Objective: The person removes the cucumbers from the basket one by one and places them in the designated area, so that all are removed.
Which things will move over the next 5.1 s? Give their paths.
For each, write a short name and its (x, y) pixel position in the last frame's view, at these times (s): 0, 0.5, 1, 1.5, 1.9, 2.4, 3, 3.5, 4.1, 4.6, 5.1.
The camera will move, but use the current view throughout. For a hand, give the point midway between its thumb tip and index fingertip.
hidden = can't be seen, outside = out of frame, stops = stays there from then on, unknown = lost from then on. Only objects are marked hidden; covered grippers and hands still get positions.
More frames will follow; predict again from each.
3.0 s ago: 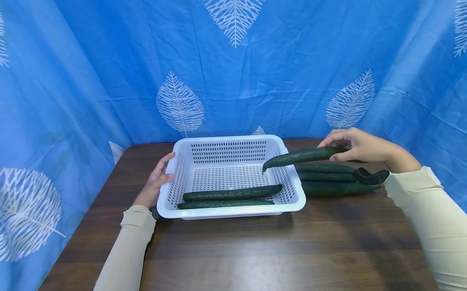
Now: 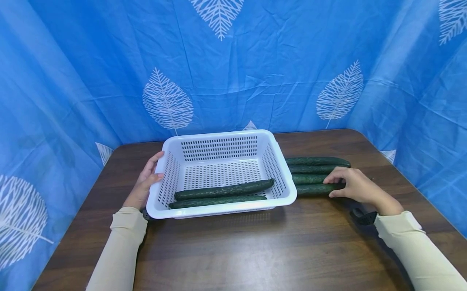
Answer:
right hand: (328, 191) (327, 192) (323, 183) (315, 178) (305, 178) (293, 176) (275, 173) (264, 172) (249, 175) (240, 179) (233, 184)

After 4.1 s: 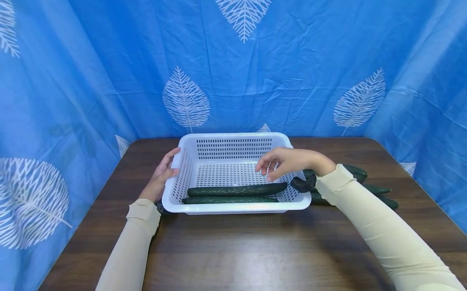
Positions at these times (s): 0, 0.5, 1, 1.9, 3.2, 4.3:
dark green cucumber with blunt end: (237, 191) (237, 191) (237, 191) (236, 191) (232, 180) (235, 170)
right hand: (263, 177) (253, 180) (246, 185) (237, 192) (235, 182) (246, 169)

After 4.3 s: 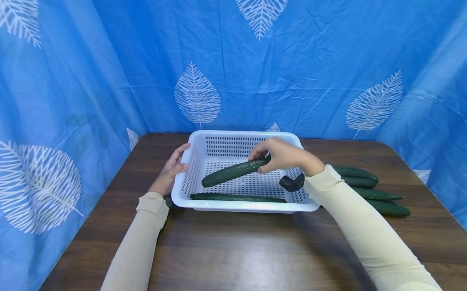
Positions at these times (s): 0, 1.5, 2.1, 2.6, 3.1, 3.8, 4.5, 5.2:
dark green cucumber with blunt end: (246, 168) (289, 171) (303, 174) (316, 180) (328, 184) (351, 192) (370, 202) (374, 208)
right hand: (256, 168) (300, 172) (314, 177) (328, 182) (340, 186) (360, 193) (379, 203) (383, 212)

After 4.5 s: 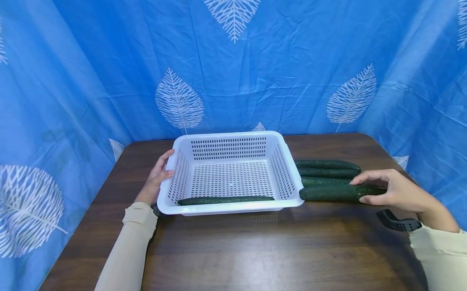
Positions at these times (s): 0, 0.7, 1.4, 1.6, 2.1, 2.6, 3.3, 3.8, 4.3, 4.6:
dark green cucumber with blunt end: (350, 193) (355, 199) (340, 205) (336, 205) (333, 205) stops
right hand: (359, 193) (365, 201) (346, 206) (342, 206) (338, 206) (337, 207) (339, 202) (335, 198) (326, 195) (320, 193)

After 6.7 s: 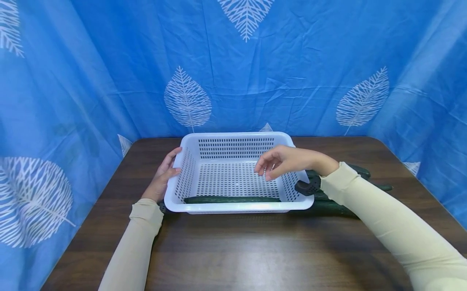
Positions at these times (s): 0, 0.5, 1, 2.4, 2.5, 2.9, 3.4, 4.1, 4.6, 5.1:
dark green cucumber with pointed tip: (232, 199) (232, 199) (232, 199) (232, 198) (232, 198) (232, 190) (234, 180) (249, 171) (263, 171) (282, 176)
right hand: (263, 177) (252, 185) (246, 194) (235, 203) (236, 202) (238, 192) (241, 181) (258, 170) (274, 170) (293, 175)

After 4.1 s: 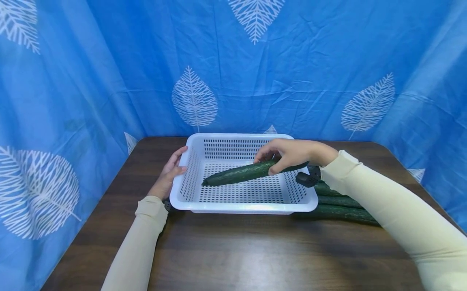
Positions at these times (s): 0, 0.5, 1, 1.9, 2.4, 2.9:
dark green cucumber with pointed tip: (254, 171) (269, 171) (287, 177) (325, 192) (342, 206) (349, 214)
right hand: (263, 170) (279, 171) (298, 176) (333, 193) (348, 206) (355, 217)

